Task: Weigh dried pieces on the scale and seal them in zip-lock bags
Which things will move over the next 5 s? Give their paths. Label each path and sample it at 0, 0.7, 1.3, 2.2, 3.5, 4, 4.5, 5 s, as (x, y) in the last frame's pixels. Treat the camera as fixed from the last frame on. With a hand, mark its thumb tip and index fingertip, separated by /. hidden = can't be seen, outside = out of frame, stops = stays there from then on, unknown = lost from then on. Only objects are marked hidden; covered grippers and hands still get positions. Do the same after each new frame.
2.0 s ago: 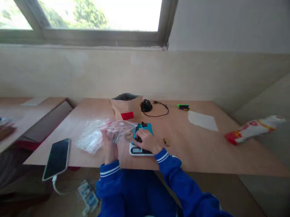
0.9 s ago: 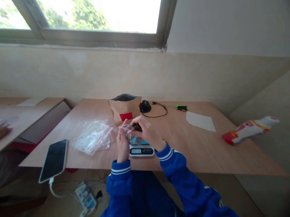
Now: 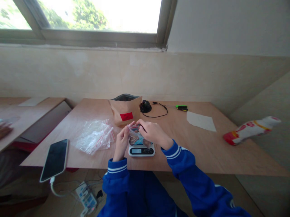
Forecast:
clear zip-lock bag with dried pieces: (138, 137) (139, 135) (140, 133) (137, 129) (132, 131) (133, 132) (133, 133) (142, 140)
left hand: (129, 127)/(134, 122) (127, 125)/(132, 122) (128, 122)/(132, 124) (125, 121)/(128, 127) (118, 127)/(121, 130) (118, 129)/(122, 132) (118, 129)/(122, 132) (126, 132)/(130, 133)
right hand: (139, 126)/(137, 126) (142, 127)/(136, 125) (142, 127)/(135, 128) (148, 124)/(147, 124) (143, 126)/(139, 123) (146, 114)/(145, 112) (146, 125)/(144, 121) (157, 132)/(155, 133)

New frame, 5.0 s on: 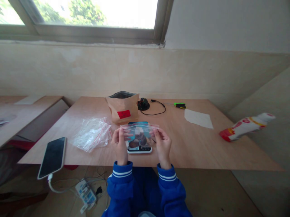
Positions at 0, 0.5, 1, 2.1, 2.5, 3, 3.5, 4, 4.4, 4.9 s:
clear zip-lock bag with dried pieces: (138, 137) (149, 141) (150, 140) (146, 142) (147, 142) (146, 145) (146, 145) (146, 148) stops
left hand: (123, 130)/(126, 130) (130, 131)/(130, 131) (130, 131)/(131, 133) (129, 132)/(131, 136) (133, 132)/(135, 135) (135, 134)/(136, 135) (136, 134)/(137, 136) (139, 138)/(140, 138) (142, 137)/(142, 136) (144, 140)/(145, 140)
right hand: (153, 129)/(151, 130) (165, 132)/(163, 133) (165, 133)/(162, 134) (155, 135)/(155, 135) (157, 134)/(156, 134) (154, 135)/(152, 135) (153, 135)/(152, 135) (149, 138)/(148, 140) stops

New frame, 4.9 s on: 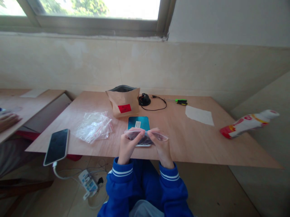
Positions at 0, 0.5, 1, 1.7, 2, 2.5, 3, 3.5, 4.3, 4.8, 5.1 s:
clear zip-lock bag with dried pieces: (145, 137) (145, 137) (148, 139) (158, 141) (187, 126) (180, 130) stops
small tan dried piece: hidden hidden hidden hidden (163, 133) (162, 132) hidden hidden hidden (129, 93) hidden
left hand: (144, 133)/(144, 132) (143, 131)/(144, 131) (134, 128)/(137, 136) (140, 127)/(144, 134) (125, 126)/(130, 132) (123, 123)/(128, 128) (127, 108)/(125, 98) (127, 101)/(127, 91) (126, 103)/(129, 102) (126, 108)/(130, 106) (125, 109)/(129, 108)
right hand: (148, 133)/(147, 134) (147, 131)/(146, 132) (167, 127)/(154, 132) (179, 127)/(170, 138) (204, 121)/(196, 129) (162, 134)/(159, 131) (162, 137)/(155, 130) (180, 132)/(176, 128) (170, 125)/(169, 120) (129, 89)/(121, 92) (125, 95)/(120, 95)

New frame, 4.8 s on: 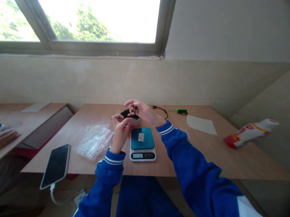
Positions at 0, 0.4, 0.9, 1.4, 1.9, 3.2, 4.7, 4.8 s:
brown paper pouch with red label: (129, 119) (129, 120) (127, 119) (127, 122) (126, 121) (128, 112) stops
curved dark dried piece: hidden hidden hidden hidden hidden (141, 126) (136, 143) (137, 143)
left hand: (130, 122)/(134, 120) (129, 123)/(133, 122) (129, 123)/(133, 123) (130, 125)/(133, 125) (129, 126)/(131, 123) (127, 109)/(125, 103) stops
right hand: (133, 104)/(126, 107) (129, 109)/(124, 110) (132, 117)/(127, 120) (129, 123)/(124, 122) (132, 121)/(127, 121) (147, 126)/(145, 126) (144, 144)/(140, 144) (146, 140)/(141, 141)

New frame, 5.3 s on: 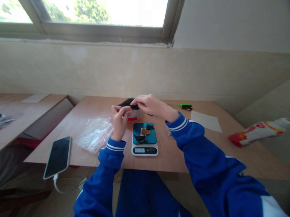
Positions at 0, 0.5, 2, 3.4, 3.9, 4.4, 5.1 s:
brown paper pouch with red label: (130, 111) (128, 117) (130, 107) stops
rounded dark dried piece: hidden hidden hidden (162, 128) (171, 142) (160, 145) (152, 139)
left hand: (129, 111)/(131, 111) (131, 121)/(133, 120) (127, 101)/(128, 99) (121, 112)/(121, 105) (122, 138)/(123, 135) (125, 145)/(125, 143) (123, 146)/(123, 144)
right hand: (138, 104)/(131, 107) (129, 122)/(127, 120) (144, 120)/(143, 117) (164, 129)/(163, 127) (172, 142)/(172, 139) (162, 144)/(163, 144) (169, 153)/(166, 153)

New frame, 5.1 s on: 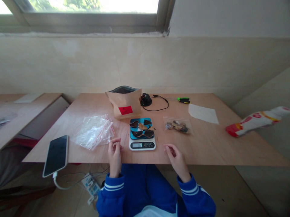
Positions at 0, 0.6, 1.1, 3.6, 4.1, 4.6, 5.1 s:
large dark dried piece: hidden hidden hidden hidden (130, 96) (142, 116) (127, 89)
left hand: (120, 142)/(120, 140) (111, 143)/(110, 138) (98, 138)/(98, 137) (101, 139)/(100, 140) (101, 139)/(100, 140) (101, 139)/(99, 140) (103, 131)/(100, 127)
right hand: (166, 147)/(164, 146) (166, 148)/(163, 148) (165, 148)/(162, 149) (121, 98)/(121, 97) (130, 92)/(129, 93) (143, 114)/(141, 114) (127, 89)/(123, 88)

